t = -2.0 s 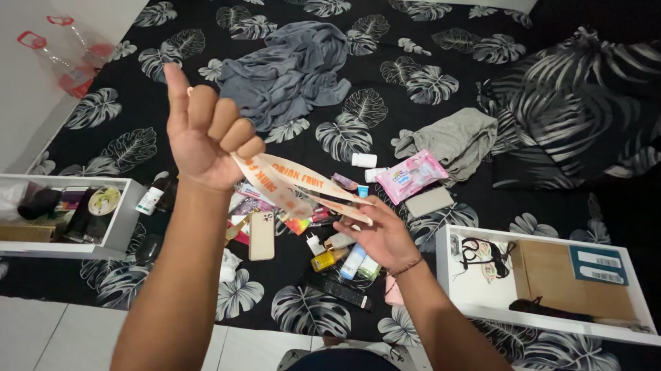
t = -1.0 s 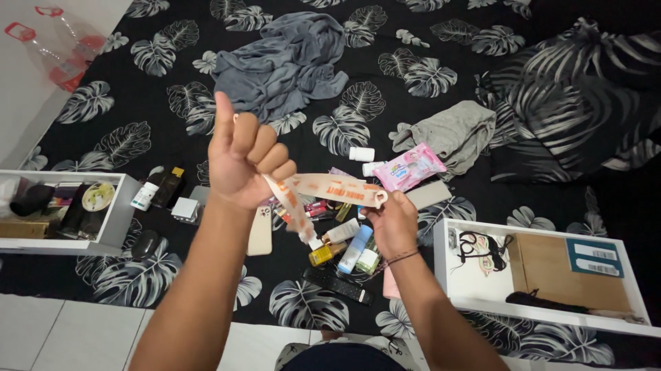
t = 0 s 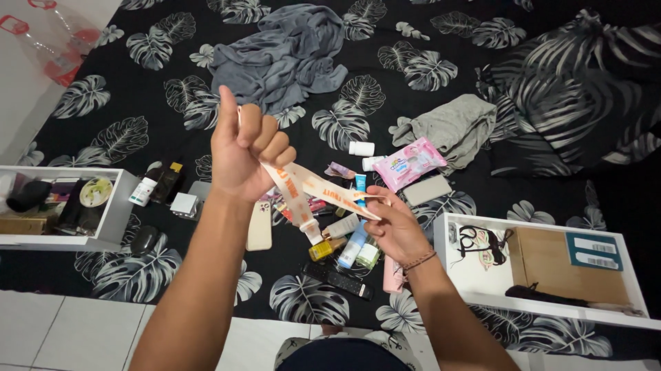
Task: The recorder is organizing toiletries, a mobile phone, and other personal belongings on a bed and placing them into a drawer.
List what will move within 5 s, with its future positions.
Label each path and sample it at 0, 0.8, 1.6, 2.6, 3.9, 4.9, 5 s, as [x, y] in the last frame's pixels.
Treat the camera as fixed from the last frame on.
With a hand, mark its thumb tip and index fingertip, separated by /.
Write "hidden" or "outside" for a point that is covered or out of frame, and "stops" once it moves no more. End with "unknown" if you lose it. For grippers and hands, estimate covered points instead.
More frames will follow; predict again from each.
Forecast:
cream lanyard with orange lettering: [308, 188] [316, 187] [309, 181] [305, 173] [329, 175] stops
left hand: [221, 90]/[241, 144] [249, 78]/[262, 152] [230, 73]/[244, 149] [253, 74]/[284, 130] [329, 82]/[332, 127] [358, 89]/[345, 131] [358, 89]/[345, 130]
right hand: [374, 205]/[371, 191] [357, 216]/[356, 206] [370, 213]/[363, 198] [359, 217]/[356, 207] [334, 172]/[328, 172] [329, 194]/[326, 175] [328, 195]/[322, 175]

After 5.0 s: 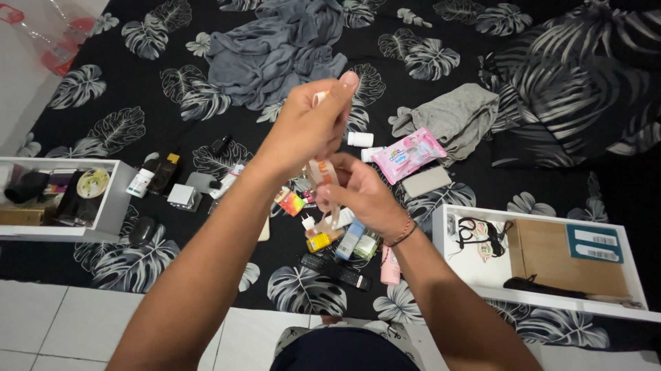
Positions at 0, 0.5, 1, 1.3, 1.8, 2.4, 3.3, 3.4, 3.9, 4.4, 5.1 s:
cream lanyard with orange lettering: [323, 172] [324, 172] [319, 169] [321, 169] [305, 174] [373, 205] [338, 200] [339, 202] [340, 211] [336, 226] [343, 222]
left hand: [352, 78]/[338, 121] [347, 71]/[338, 114] [337, 61]/[331, 108] [329, 48]/[325, 97] [229, 35]/[243, 82] [356, 190]/[368, 188] [334, 152]/[332, 163] [334, 147]/[330, 163] [334, 145]/[326, 159] [336, 150]/[325, 153] [363, 186]/[374, 188]
right hand: [323, 189]/[317, 168] [324, 196]/[328, 173] [318, 197]/[324, 190] [322, 201]/[331, 195] [342, 216]/[331, 222] [366, 185]/[357, 196] [347, 204]/[338, 211] [348, 205]/[340, 212] [349, 218]/[343, 224] [351, 239]/[347, 236] [341, 208]/[336, 183]

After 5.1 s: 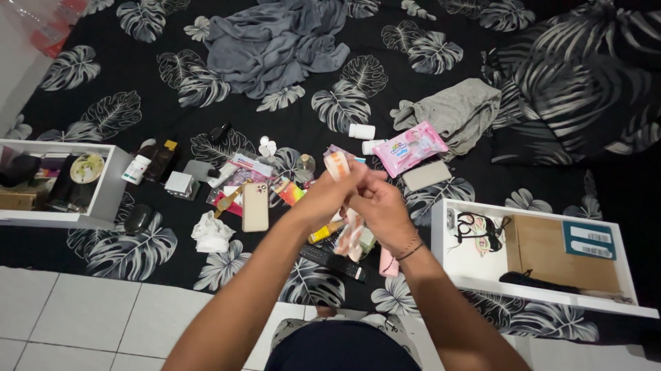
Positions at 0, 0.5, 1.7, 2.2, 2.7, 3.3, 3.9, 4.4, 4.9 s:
cream lanyard with orange lettering: [349, 211] [346, 215] [355, 214] [374, 211] [365, 204] [362, 194] [351, 212] [350, 215] [346, 211]
left hand: [370, 175]/[380, 178] [329, 129]/[325, 162] [333, 137]/[346, 161] [349, 194]/[366, 168] [355, 186]/[365, 180] [348, 169]/[367, 165] [355, 167]/[368, 178] [331, 149]/[350, 166] [312, 148]/[336, 167]
right hand: [347, 197]/[342, 172] [346, 205]/[347, 201] [347, 193]/[342, 195] [364, 183]/[357, 188] [367, 179]/[366, 179] [364, 184]/[368, 180] [353, 195]/[360, 189] [347, 196]/[357, 184] [344, 199]/[354, 188]

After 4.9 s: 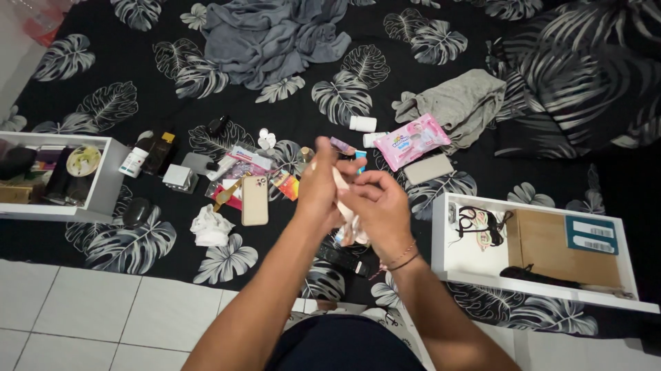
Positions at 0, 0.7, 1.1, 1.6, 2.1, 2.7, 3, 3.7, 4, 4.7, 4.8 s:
cream lanyard with orange lettering: [346, 206] [371, 212] [378, 210] [359, 211] [346, 203] [373, 234] [404, 235] [496, 241] [481, 227] [465, 215] [463, 216]
left hand: [311, 142]/[336, 161] [355, 219]/[356, 199] [362, 210]/[360, 195] [346, 174]/[369, 176] [312, 163]/[333, 169] [370, 203]/[384, 213] [393, 213]/[407, 217] [491, 246]/[494, 256] [476, 227]/[478, 235] [452, 227]/[460, 228] [446, 226]/[458, 232]
right hand: [345, 194]/[355, 183] [365, 200]/[372, 185] [375, 188]/[372, 184] [360, 185]/[369, 186] [345, 223]/[352, 206] [385, 225]/[370, 211] [410, 234]/[408, 218] [511, 244]/[503, 235] [502, 246]/[498, 242] [461, 227]/[455, 216] [453, 227]/[451, 215]

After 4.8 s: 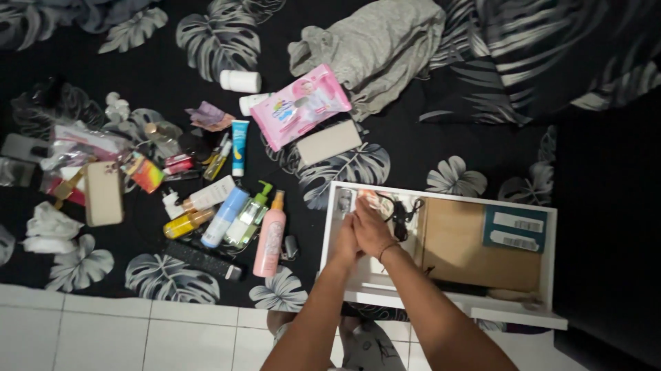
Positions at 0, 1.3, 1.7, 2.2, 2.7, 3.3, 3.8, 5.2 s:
pink spray bottle: [271, 237] [271, 237] [271, 237] [271, 237] [271, 237] [271, 237] [271, 237] [257, 230]
small black clip: hidden hidden hidden hidden [196, 238] [261, 236] [340, 218] hidden
left hand: [349, 215]/[365, 219] [156, 212]/[145, 195] [167, 205]/[171, 206] [147, 225]/[149, 219] [198, 240]/[206, 226] [260, 243]/[269, 244] [272, 242]/[278, 237] [184, 227]/[180, 208]
right hand: [355, 215]/[357, 199] [202, 259]/[205, 244] [208, 267]/[210, 260] [172, 239]/[175, 235] [192, 243]/[197, 237] [259, 240]/[262, 232] [336, 226]/[344, 221] [246, 243]/[272, 224]

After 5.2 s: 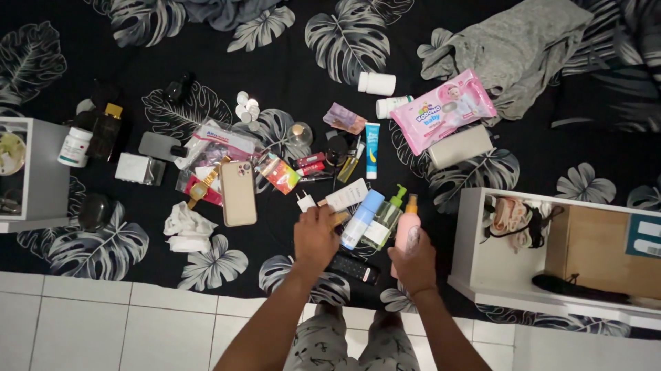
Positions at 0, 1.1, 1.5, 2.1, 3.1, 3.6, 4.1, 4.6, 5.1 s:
cream mobile phone: [239, 193] [239, 193] [239, 193] [241, 193] [352, 282] [399, 257] [404, 269] [424, 284] [528, 280]
crumpled white tissue: [189, 229] [187, 226] [229, 249] [265, 269] stops
left hand: [334, 230]/[331, 211] [202, 237]/[160, 229] [228, 264]/[218, 258] [230, 214]/[225, 214] [322, 255]/[342, 256] [408, 288]/[394, 253] [392, 279]/[372, 260] [385, 279]/[375, 262] [478, 290]/[474, 274]
right hand: [391, 247]/[415, 229] [396, 256]/[407, 246] [406, 275]/[418, 269] [393, 266]/[401, 252] [375, 293]/[368, 294] [405, 291]/[400, 260] [408, 284]/[400, 280] [466, 283]/[462, 276] [568, 286]/[574, 281]

